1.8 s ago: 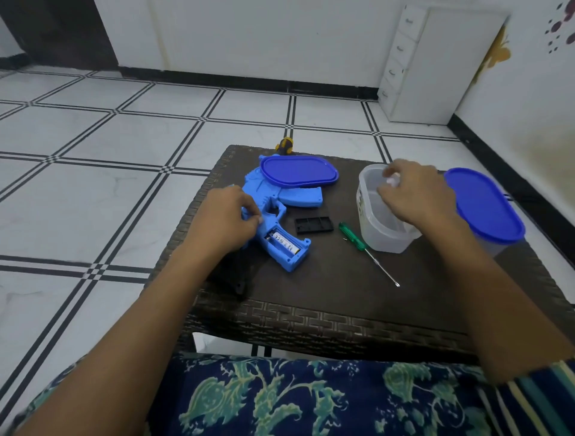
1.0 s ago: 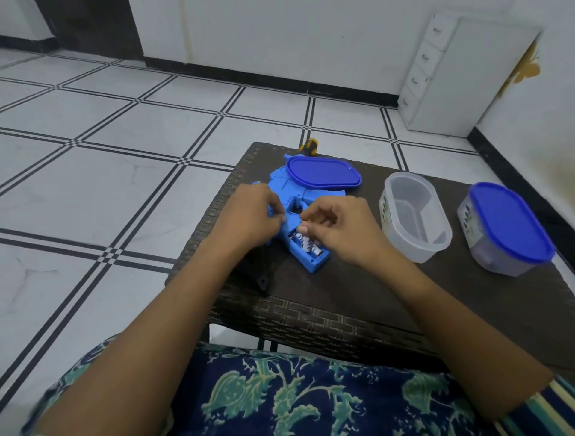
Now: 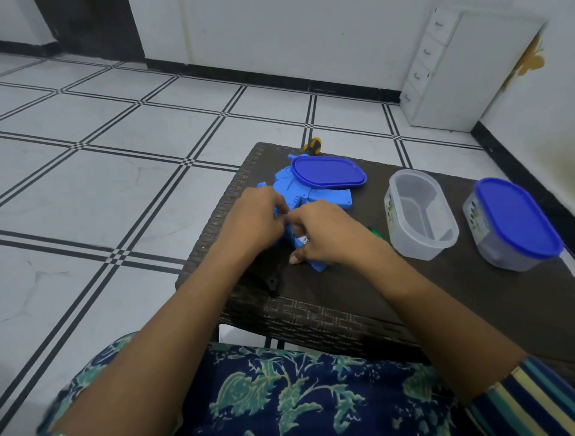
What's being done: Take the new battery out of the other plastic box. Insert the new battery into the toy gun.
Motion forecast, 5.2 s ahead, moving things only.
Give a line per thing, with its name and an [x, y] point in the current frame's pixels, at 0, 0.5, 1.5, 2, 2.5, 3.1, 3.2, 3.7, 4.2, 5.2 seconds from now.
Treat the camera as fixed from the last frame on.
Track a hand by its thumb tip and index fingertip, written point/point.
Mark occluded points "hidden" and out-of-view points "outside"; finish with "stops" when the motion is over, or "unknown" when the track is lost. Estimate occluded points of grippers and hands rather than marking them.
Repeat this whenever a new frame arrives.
white AA battery: [302, 239] [303, 239] [336, 232] [306, 238] [315, 244] stops
blue oval lid: [329, 172] [329, 172] [329, 172] [329, 172] [329, 172] [329, 172] [329, 170] [323, 177] [391, 152] [432, 203]
clear plastic box: [420, 216] [420, 216] [420, 216] [420, 216] [420, 216] [420, 216] [420, 216] [420, 216] [420, 216] [425, 233]
left hand: [281, 217]/[290, 219] [292, 217]/[291, 218] [310, 236]/[295, 212] [288, 251]/[291, 212] [287, 245]/[294, 211] [291, 206]/[294, 207] [293, 207]/[294, 208] [291, 206]/[292, 206] [355, 168]/[353, 166] [414, 201]/[400, 227]
right hand: [288, 259]/[299, 236] [300, 256]/[312, 251] [329, 236]/[343, 216] [300, 239]/[304, 231] [293, 276]/[301, 241] [348, 207]/[346, 171] [340, 210]/[340, 170] [336, 195]/[334, 190] [430, 131]/[437, 122] [440, 211]/[441, 224]

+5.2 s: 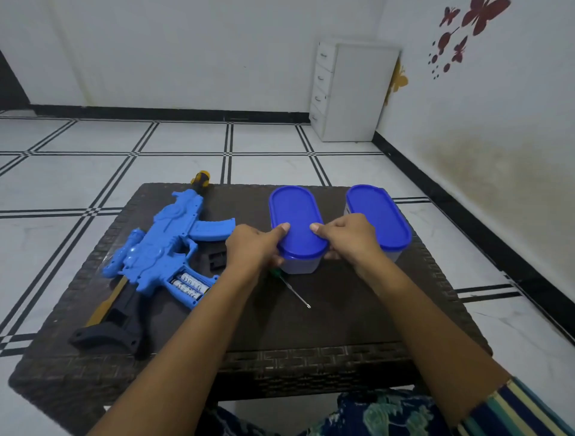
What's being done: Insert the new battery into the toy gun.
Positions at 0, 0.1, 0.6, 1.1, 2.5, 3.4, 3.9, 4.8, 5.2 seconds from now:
blue oval lid: [296, 220] [297, 220] [296, 220] [295, 221] [307, 216] stops
clear plastic box: [298, 250] [299, 250] [298, 249] [295, 249] [305, 240] stops
black battery cover: [217, 261] [217, 261] hidden hidden [228, 245] [218, 276] [199, 277] [197, 287] [196, 285]
left hand: [287, 221]/[278, 248] [285, 221]/[279, 248] [274, 173]/[276, 190] [271, 189]/[268, 203] [225, 237]/[224, 255] [219, 273]/[226, 270] [173, 249]/[171, 252] [189, 278]/[180, 246] [187, 279]/[182, 248]
right hand: [313, 224]/[319, 236] [312, 224]/[320, 242] [302, 191]/[307, 210] [308, 194]/[316, 204] [240, 256]/[240, 233] [209, 258]/[210, 255] [199, 288]/[205, 261] [190, 298]/[191, 273] [196, 301]/[207, 294]

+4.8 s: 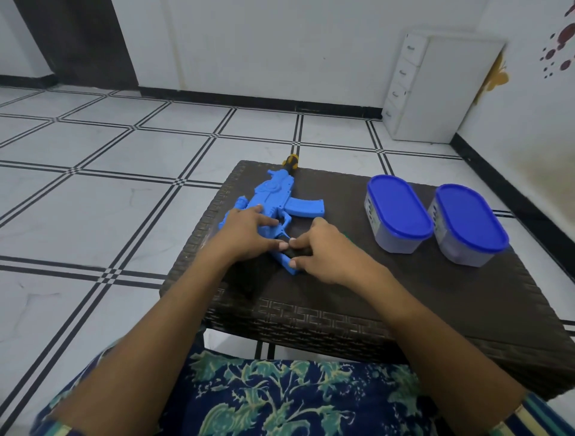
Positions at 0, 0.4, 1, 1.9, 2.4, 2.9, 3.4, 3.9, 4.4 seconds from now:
left hand: [286, 242]/[278, 215] [285, 243]/[279, 217] [290, 244]/[278, 218] [300, 257]/[277, 217] [302, 257]/[275, 218] [313, 261]/[279, 222] [295, 250]/[278, 217] [296, 245]/[277, 215] [298, 244]/[278, 214]
right hand: [288, 258]/[287, 239] [294, 262]/[300, 259] [305, 255]/[288, 241] [307, 258]/[294, 245] [307, 254]/[301, 243] [310, 251]/[303, 245] [318, 247]/[310, 234] [358, 241]/[355, 239] [347, 241]/[345, 241]

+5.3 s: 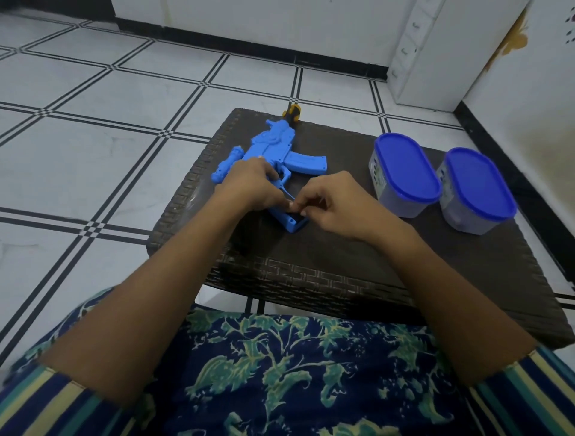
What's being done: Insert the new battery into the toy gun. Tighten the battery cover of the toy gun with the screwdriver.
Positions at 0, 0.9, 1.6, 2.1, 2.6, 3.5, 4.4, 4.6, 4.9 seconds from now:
green-handled screwdriver: [388, 233] [388, 233] [388, 233] [388, 233] [366, 204] [329, 154] [329, 156] [332, 155] [334, 154]
right hand: [306, 211]/[292, 211] [308, 212]/[295, 211] [323, 205]/[317, 187] [324, 210]/[345, 205] [357, 207]/[355, 205] [324, 163]/[324, 120] [312, 162]/[324, 129] [321, 160]/[322, 123] [319, 157]/[320, 121]

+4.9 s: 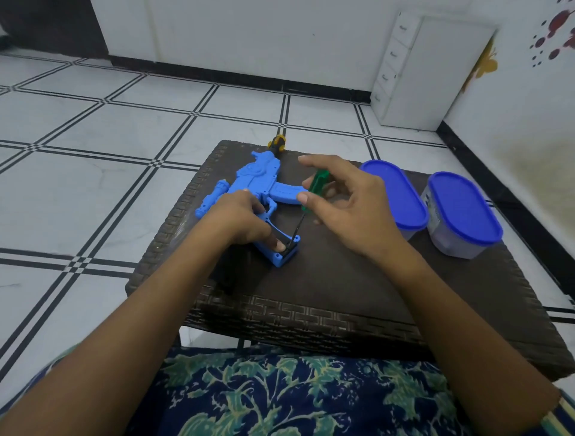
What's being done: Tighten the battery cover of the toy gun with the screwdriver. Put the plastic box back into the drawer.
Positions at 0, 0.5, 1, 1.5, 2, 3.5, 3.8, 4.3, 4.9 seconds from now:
blue oval lid: [396, 193] [396, 193] [396, 193] [396, 193] [396, 193] [400, 187] [399, 191] [375, 203] [393, 210]
clear plastic box: [398, 216] [398, 216] [398, 216] [398, 216] [398, 216] [396, 211] [399, 214] [379, 231] [399, 236]
plastic box with blue lid: [461, 215] [461, 215] [461, 215] [461, 215] [461, 215] [461, 215] [461, 215] [461, 215] [433, 214]
green-handled screwdriver: [309, 199] [313, 198] [316, 201] [335, 191] [326, 224] [352, 220] [359, 186] [359, 184] [382, 182]
left hand: [283, 244]/[265, 208] [282, 245]/[264, 206] [282, 245]/[264, 206] [284, 244]/[264, 206] [284, 243]/[265, 205] [333, 229]/[321, 227] [342, 195]/[342, 207] [377, 195]/[357, 204] [390, 193]/[375, 204]
right hand: [301, 193]/[300, 158] [297, 195]/[304, 166] [301, 205]/[300, 175] [321, 173]/[334, 169] [322, 230]/[324, 224] [386, 207]/[411, 191] [376, 212]/[417, 190] [422, 195]/[428, 191] [469, 207]/[467, 216]

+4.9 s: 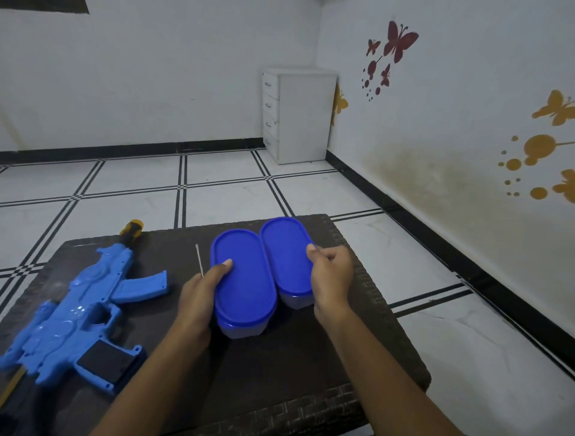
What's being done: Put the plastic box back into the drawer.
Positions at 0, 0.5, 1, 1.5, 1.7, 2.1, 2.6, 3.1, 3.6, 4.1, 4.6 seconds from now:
blue oval lid: [243, 276] [198, 161] outside hidden hidden outside outside outside outside [225, 17] [252, 48]
clear plastic box: [243, 308] [200, 186] outside hidden hidden outside outside outside outside [222, 23] [249, 54]
plastic box with blue lid: [291, 262] [264, 204] outside outside outside outside outside outside [195, 0] [234, 34] [254, 84]
green-handled screwdriver: [200, 265] [176, 174] outside outside outside outside outside outside outside [230, 29] [253, 58]
left hand: [235, 260]/[233, 270] [203, 175]/[208, 184] outside outside outside outside outside outside outside/[189, 1] [231, 28]/[232, 34] [255, 57]/[255, 63]
right hand: [314, 249]/[317, 256] [279, 195]/[282, 201] outside outside outside outside outside outside outside [233, 24]/[239, 36] [252, 78]/[267, 84]

